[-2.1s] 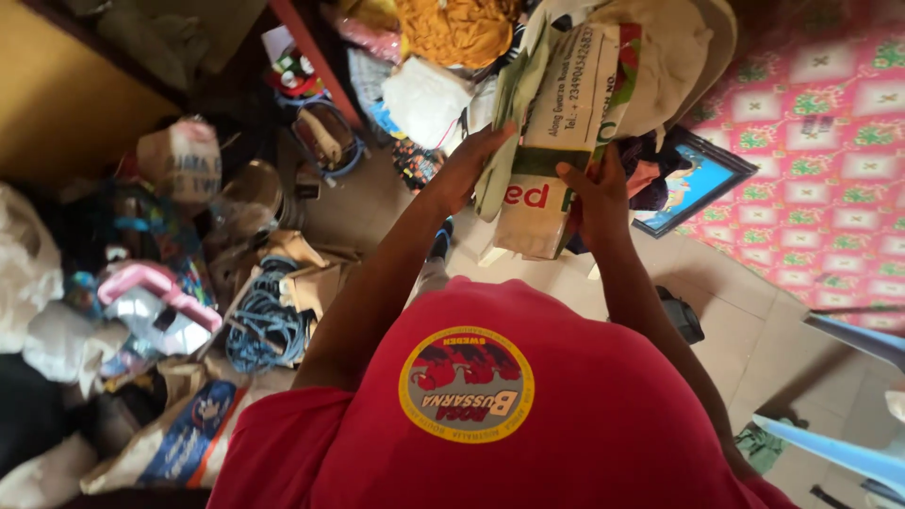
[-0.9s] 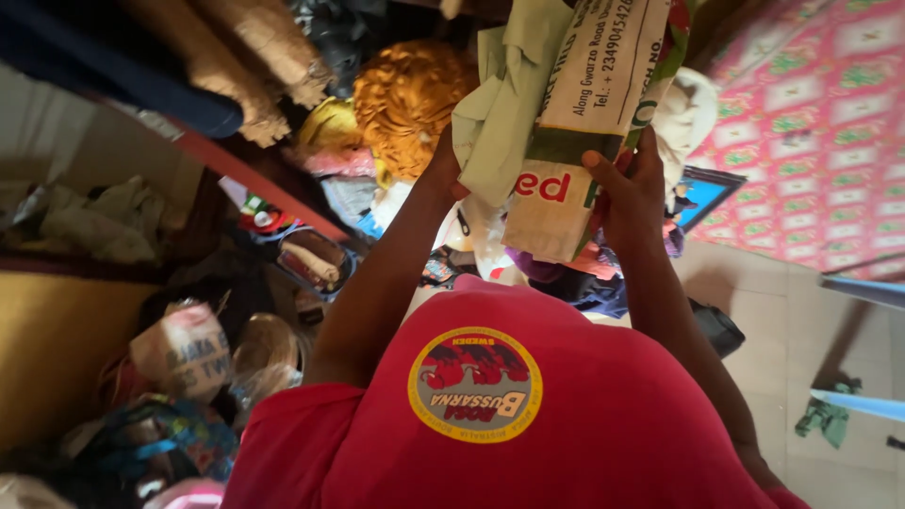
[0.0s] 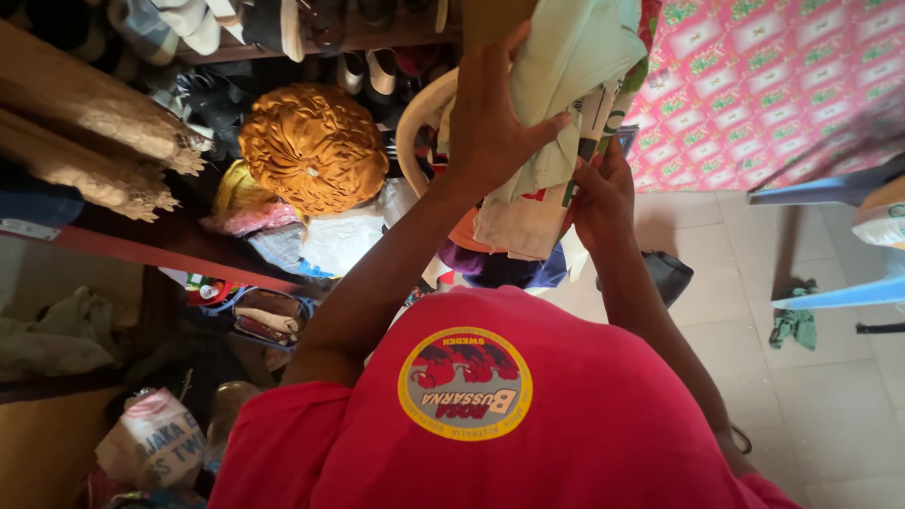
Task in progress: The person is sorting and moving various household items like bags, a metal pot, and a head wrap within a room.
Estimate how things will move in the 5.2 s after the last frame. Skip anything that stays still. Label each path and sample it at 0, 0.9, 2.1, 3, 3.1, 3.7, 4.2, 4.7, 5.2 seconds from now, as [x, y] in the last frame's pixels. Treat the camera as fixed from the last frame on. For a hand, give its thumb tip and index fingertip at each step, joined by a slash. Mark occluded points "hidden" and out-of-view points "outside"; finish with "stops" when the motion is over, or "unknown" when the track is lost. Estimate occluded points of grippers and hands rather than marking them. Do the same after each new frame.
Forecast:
folded green and white rice sack: [587, 134] [479, 188] [473, 89] stops
pale green paper bag: [566, 82] [440, 159] [397, 107] [562, 81] [563, 126] [710, 175] [629, 119] [619, 196] [671, 266]
left hand: [565, 124]/[524, 27] [431, 189]/[433, 189] [416, 121]/[415, 121] [491, 106]/[482, 73] [506, 114]/[499, 79] [628, 161]/[629, 111] [636, 159]/[662, 87] [580, 183]/[637, 115] [606, 145]/[661, 155]
right hand: [576, 162]/[588, 118] [469, 204]/[471, 178] [458, 160]/[478, 99] [536, 141]/[544, 127] [597, 137]/[602, 126] [762, 235]/[763, 219] [722, 295]/[711, 308] [675, 281]/[699, 267] [703, 329]/[722, 333]

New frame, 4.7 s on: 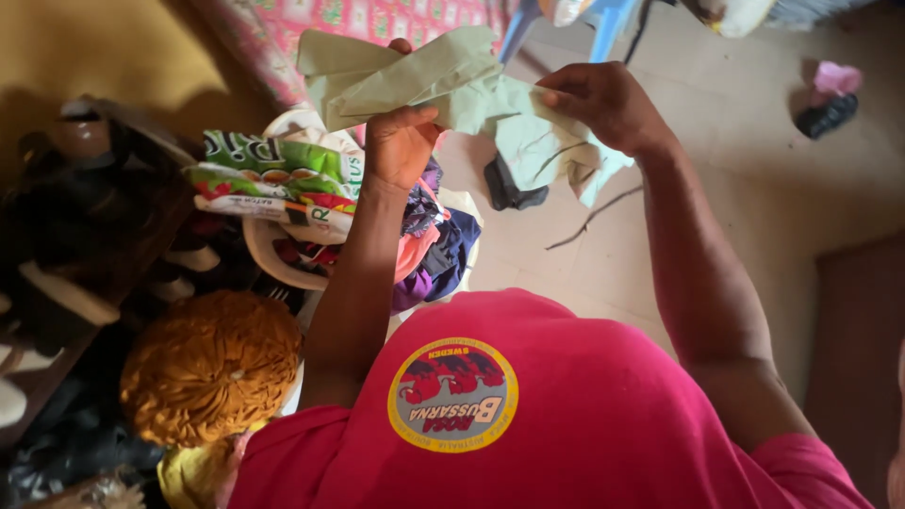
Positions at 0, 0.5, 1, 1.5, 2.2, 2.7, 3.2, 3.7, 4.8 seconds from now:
pale green paper bag: [460, 99] [532, 98] [594, 91] [646, 53] [631, 97] [637, 102] [629, 88] [621, 74] [609, 84]
left hand: [432, 116]/[410, 46] [416, 83]/[447, 60] [544, 98]/[522, 49] [627, 49]/[629, 41] [582, 67]/[571, 42] [567, 65]/[564, 40] [554, 57]/[545, 39] [548, 47]/[539, 32] [559, 50]/[555, 42]
right hand: [545, 101]/[543, 84] [590, 101]/[599, 92] [679, 85]/[689, 71] [680, 121]/[693, 95] [695, 100]/[722, 77] [719, 87]/[717, 84] [725, 74]/[731, 64] [701, 83]/[716, 59] [681, 110]/[712, 75]

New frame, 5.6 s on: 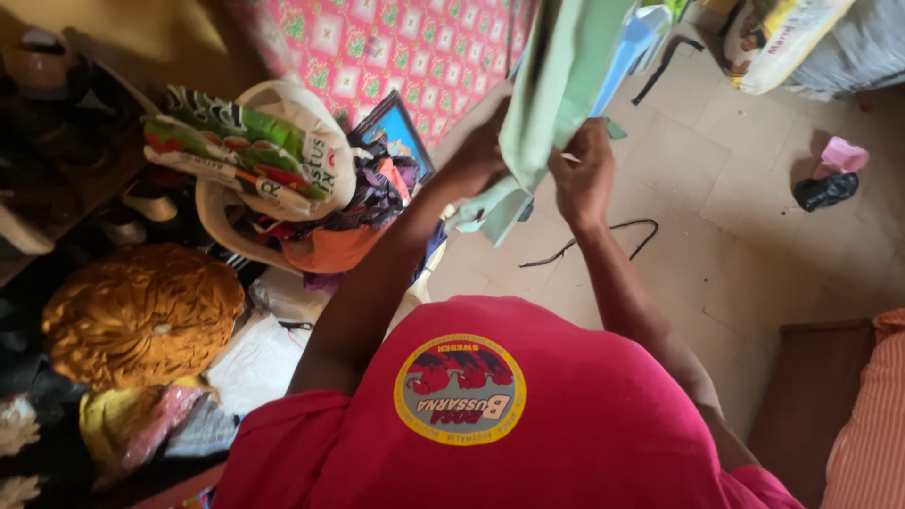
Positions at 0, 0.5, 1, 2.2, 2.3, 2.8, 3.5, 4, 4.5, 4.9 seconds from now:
pale green paper bag: [552, 99] [471, 154] [440, 179] [221, 105] [205, 88] [215, 135] [271, 160] [176, 79] [198, 121] [198, 121]
left hand: [531, 152]/[521, 94] [460, 159]/[446, 154] [443, 191]/[442, 175] [222, 144]/[227, 137] [216, 136]/[211, 135] [209, 183]/[180, 177] [264, 178]/[239, 175] [261, 194]/[237, 183] [249, 182]/[236, 175] [359, 130]/[382, 125]
right hand: [547, 149]/[569, 134] [516, 180]/[513, 167] [439, 195]/[455, 139] [238, 159]/[210, 86] [217, 151]/[180, 86] [245, 160]/[222, 96] [310, 177]/[335, 134] [242, 106]/[258, 102] [285, 146]/[289, 114] [511, 169]/[520, 144]

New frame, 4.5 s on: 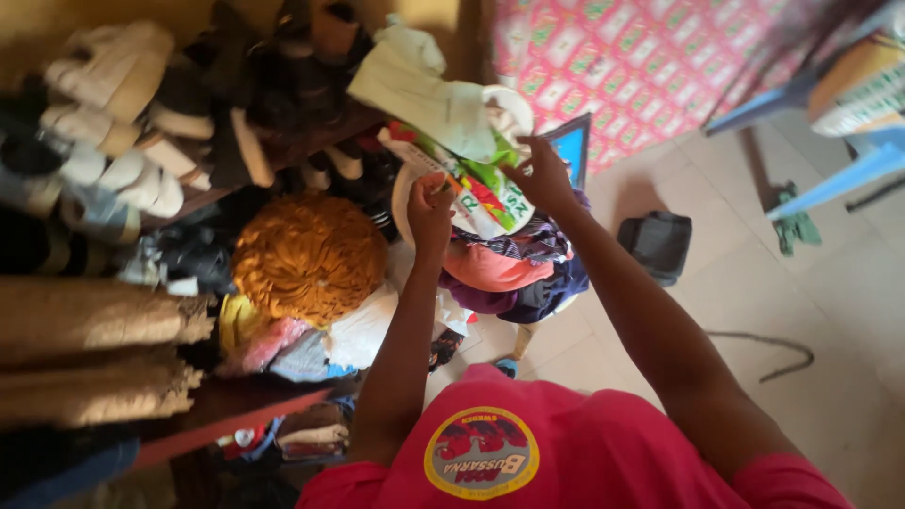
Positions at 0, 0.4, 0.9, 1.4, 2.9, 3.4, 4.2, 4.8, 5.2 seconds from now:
left hand: [453, 192]/[443, 179] [603, 200]/[620, 194] outside outside outside outside outside outside outside
right hand: [502, 171]/[518, 139] [761, 312]/[773, 277] outside outside outside outside outside outside outside

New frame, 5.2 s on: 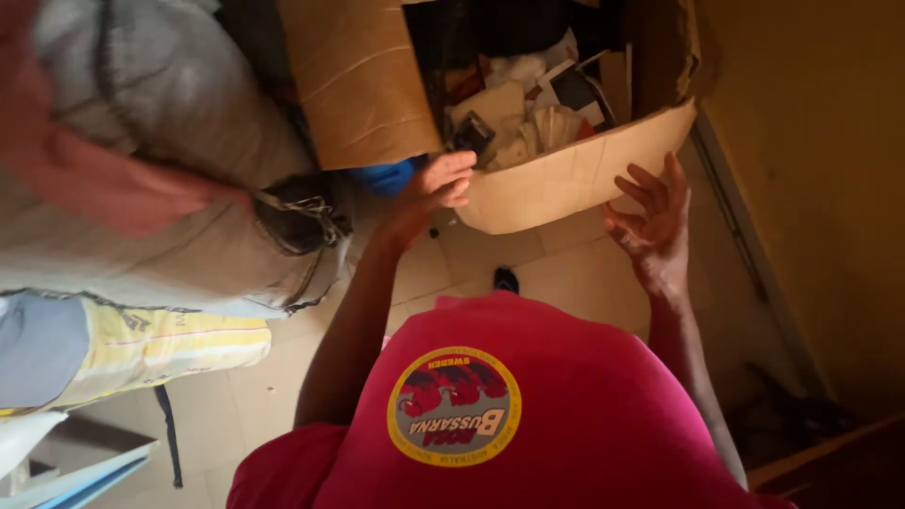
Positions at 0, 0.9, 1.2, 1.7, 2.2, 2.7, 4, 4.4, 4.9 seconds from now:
blue phone battery package: [472, 136] [472, 136] [474, 126] [478, 171] [483, 55] [461, 17] [330, 318] outside outside
left hand: [457, 177]/[468, 154] [449, 54]/[447, 59] [448, 69]/[447, 75] [432, 62]/[441, 74] [450, 16]/[448, 22] outside [405, 412]/[381, 395] outside outside
right hand: [603, 220]/[671, 155] [572, 68]/[597, 30] [499, 90]/[492, 70] [485, 129]/[479, 125] [517, 22]/[513, 21] outside [429, 322]/[389, 325] outside outside

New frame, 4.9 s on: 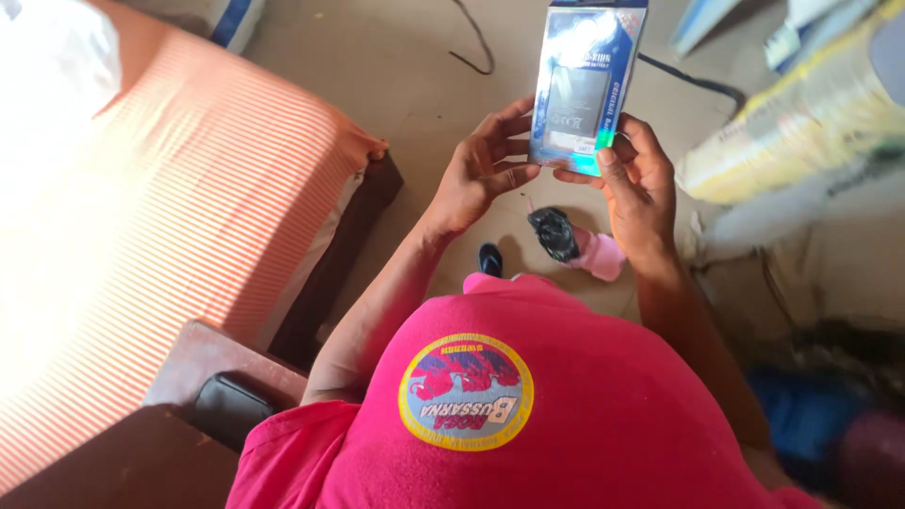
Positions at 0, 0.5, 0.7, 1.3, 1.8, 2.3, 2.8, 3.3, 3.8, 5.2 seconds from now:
blue phone battery package: [584, 88] outside outside outside outside outside outside outside outside outside
left hand: [536, 170]/[532, 99] [517, 18]/outside outside outside outside outside outside outside outside outside
right hand: [603, 149]/[599, 117] [552, 3]/outside outside outside outside outside outside outside outside outside

